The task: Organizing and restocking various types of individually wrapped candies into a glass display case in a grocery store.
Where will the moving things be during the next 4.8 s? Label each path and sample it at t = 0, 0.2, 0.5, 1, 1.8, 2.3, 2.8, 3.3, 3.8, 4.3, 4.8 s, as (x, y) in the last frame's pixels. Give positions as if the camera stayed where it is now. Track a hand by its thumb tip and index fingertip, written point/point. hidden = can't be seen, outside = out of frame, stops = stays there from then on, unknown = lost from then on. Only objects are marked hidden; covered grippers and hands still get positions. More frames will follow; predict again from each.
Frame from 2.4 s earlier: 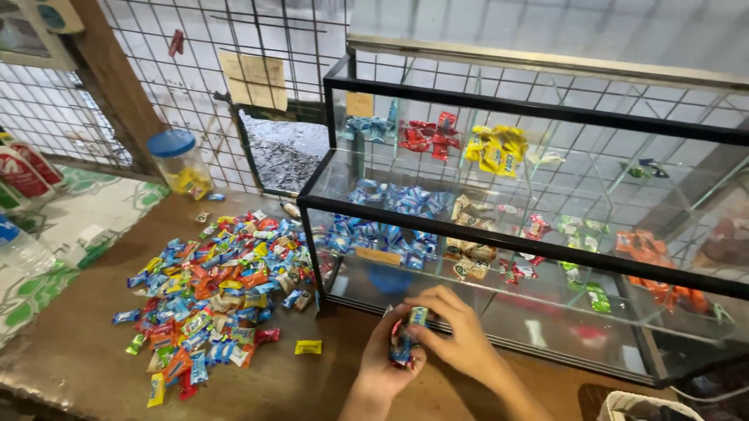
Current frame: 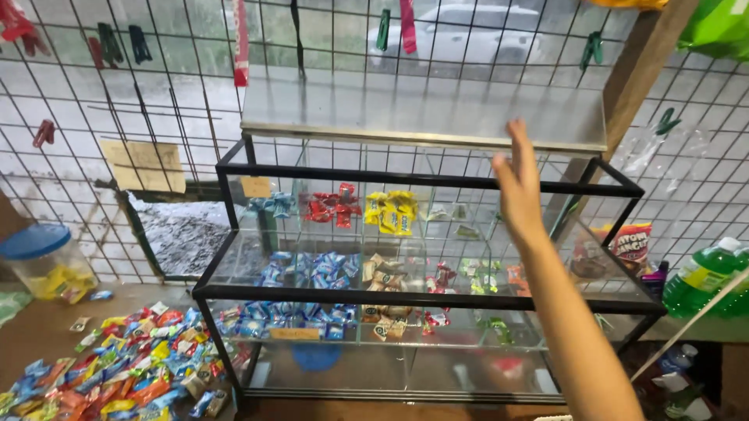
red and white twist candy: hidden hidden hidden outside outside (444, 372) hidden hidden hidden hidden hidden
blue wrapped candy: hidden hidden hidden hidden hidden hidden (450, 389) (391, 374) (314, 370) hidden hidden
right hand: (500, 153)/(515, 119) (449, 307)/(457, 258) outside/(371, 400) outside outside (446, 375)/(446, 360) (467, 400)/(467, 362) (396, 376)/(396, 357) (315, 372)/(312, 355) outside/(321, 420) outside

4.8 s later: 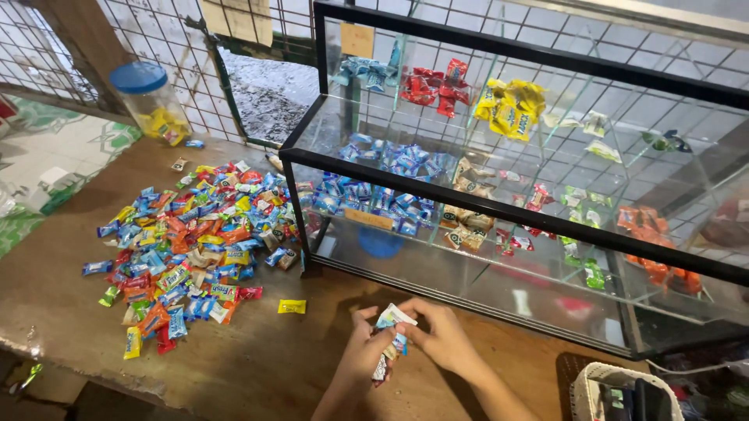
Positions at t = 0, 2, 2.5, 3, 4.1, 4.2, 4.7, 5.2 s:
first handful of assorted candies: (387, 351) hidden hidden (367, 323) (364, 334) (367, 334) (375, 345) (365, 319)
white and green candy: (398, 315) (624, 101) hidden hidden hidden hidden hidden hidden
light blue wrapped candy: (386, 322) (676, 90) (474, 57) hidden hidden hidden hidden hidden
bright blue wrapped candy: hidden hidden hidden hidden (380, 310) (385, 307) (400, 309) (430, 256)
right hand: (396, 328)/(397, 316) (692, 71)/(654, 55) (469, 74)/(486, 52) (368, 43)/(365, 33) (477, 237)/(494, 237) (474, 233)/(477, 225) (394, 318)/(400, 302) (435, 264)/(443, 251)

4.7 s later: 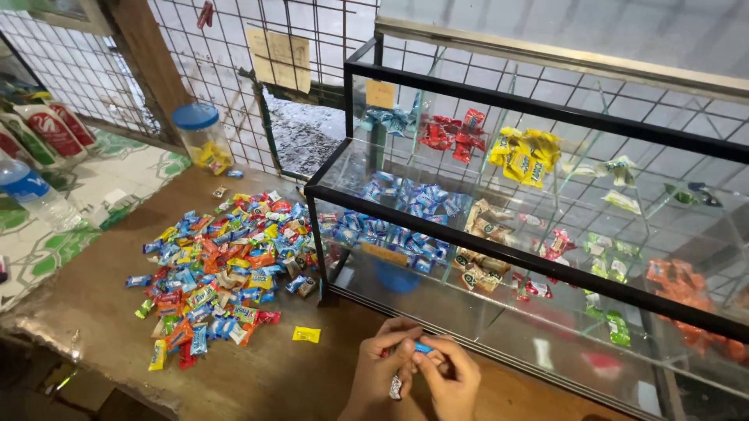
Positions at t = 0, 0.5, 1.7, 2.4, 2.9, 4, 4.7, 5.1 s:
first handful of assorted candies: (396, 384) (387, 354) (404, 368) (405, 370) (386, 370) (377, 363) (390, 358) (406, 349)
bright blue wrapped candy: (423, 347) (456, 295) (503, 344) (526, 337) (399, 292) hidden hidden hidden
red and white twist candy: hidden hidden hidden hidden hidden (417, 325) (503, 315) hidden
red and white twist candy: hidden hidden hidden hidden hidden (369, 379) (379, 367) (398, 359)
left hand: (407, 339)/(421, 336) (384, 330)/(394, 326) (409, 362)/(414, 339) (406, 353)/(416, 338) (386, 364)/(394, 338) (386, 360)/(391, 322) (369, 326)/(394, 321) (386, 341)/(409, 337)
right hand: (417, 356)/(423, 340) (460, 304)/(469, 292) (516, 355)/(513, 348) (550, 344)/(537, 352) (407, 322)/(400, 307) (425, 331)/(430, 317) (499, 318)/(505, 313) (400, 376)/(404, 359)

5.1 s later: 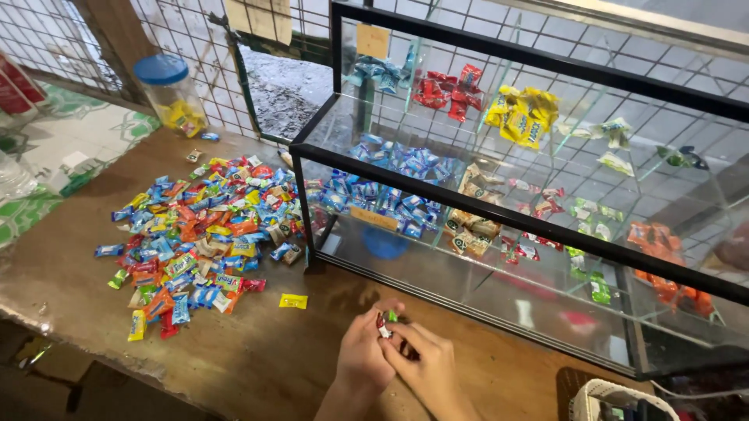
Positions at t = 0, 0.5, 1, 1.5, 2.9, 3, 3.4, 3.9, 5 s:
first handful of assorted candies: (390, 318) (416, 340) hidden hidden hidden hidden hidden hidden hidden
green and white twist candy: hidden hidden (424, 343) (438, 330) (433, 337) (437, 339) (559, 312) hidden hidden
green and white twist candy: hidden hidden hidden (412, 333) (426, 344) (429, 347) (463, 346) (467, 348) hidden
left hand: (370, 310)/(393, 306) (414, 341)/(421, 317) (440, 359)/(435, 337) (422, 344)/(415, 327) (414, 338)/(415, 323) (422, 342)/(421, 331) (454, 353)/(452, 342) (455, 356)/(453, 347) (316, 301)/(284, 265)
right hand: (385, 344)/(389, 327) (556, 277)/(572, 257) (437, 345)/(432, 324) (454, 336)/(454, 320) (437, 345)/(436, 329) (440, 345)/(439, 339) (563, 324)/(567, 330) (538, 331)/(537, 331) (406, 342)/(409, 335)

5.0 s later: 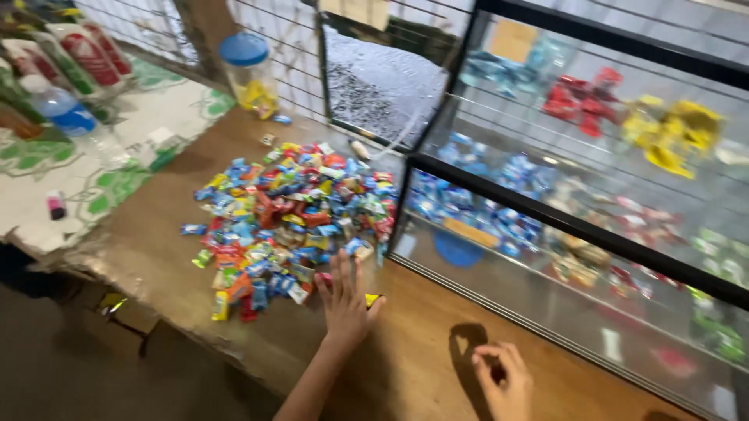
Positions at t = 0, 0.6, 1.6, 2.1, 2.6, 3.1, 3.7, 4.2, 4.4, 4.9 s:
second handful of assorted candies: hidden (327, 224) (401, 331) (469, 365) (503, 392) (495, 391) (492, 387) (465, 337) (460, 339) (488, 296)
orange wrapped candy: hidden hidden (442, 330) (569, 368) (727, 393) outside hidden hidden hidden hidden
red wrapped candy: hidden hidden hidden hidden hidden hidden (630, 310) (705, 83) (660, 53) hidden
left hand: (383, 299)/(356, 259) (346, 248)/(343, 225) (418, 302)/(427, 315) (480, 328)/(492, 344) (509, 349)/(523, 367) (498, 346)/(513, 364) (495, 342)/(511, 359) (460, 298)/(480, 310) (456, 283)/(477, 294) (465, 256)/(492, 259)
right hand: (477, 357)/(480, 350) (393, 359)/(395, 353) (424, 341)/(426, 332) (572, 385)/(569, 375) (731, 412)/(735, 404) outside (628, 328)/(638, 323) (692, 118)/(713, 108) (642, 107)/(670, 76) (515, 350)/(517, 322)

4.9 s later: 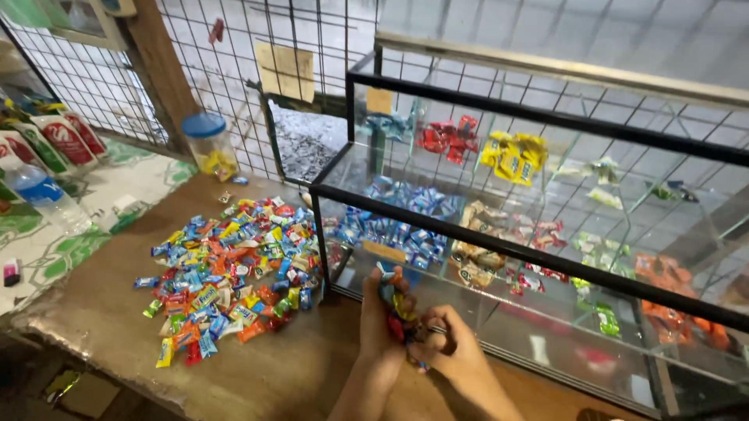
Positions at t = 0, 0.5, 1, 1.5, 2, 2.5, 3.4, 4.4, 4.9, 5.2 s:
second handful of assorted candies: (398, 306) (398, 310) (409, 320) (417, 333) (404, 337) (382, 331) (416, 342) (393, 340) hidden hidden
red wrapped candy: (396, 329) (399, 327) (444, 337) (460, 342) (453, 247) hidden hidden hidden hidden hidden
dark blue wrapped candy: (431, 333) (462, 363) (485, 353) (504, 362) (492, 287) (495, 292) (499, 301) (470, 248) (433, 61) (453, 95)
light blue wrapped candy: hidden hidden hidden hidden hidden hidden (450, 303) (432, 239) hidden hidden
left hand: (374, 273)/(398, 274) (370, 278)/(389, 277) (391, 289)/(407, 289) (400, 299)/(416, 305) (389, 303)/(407, 307) (366, 297)/(384, 300) (401, 298)/(421, 311) (383, 319)/(412, 316) unknown
right hand: (418, 349)/(420, 325) (452, 351)/(438, 339) (459, 341)/(458, 344) (474, 347)/(477, 348) (467, 261)/(477, 257) (446, 152)/(444, 132) (469, 299)/(470, 302) (442, 236)/(441, 233) (428, 31)/(418, 35) (472, 80)/(432, 82)

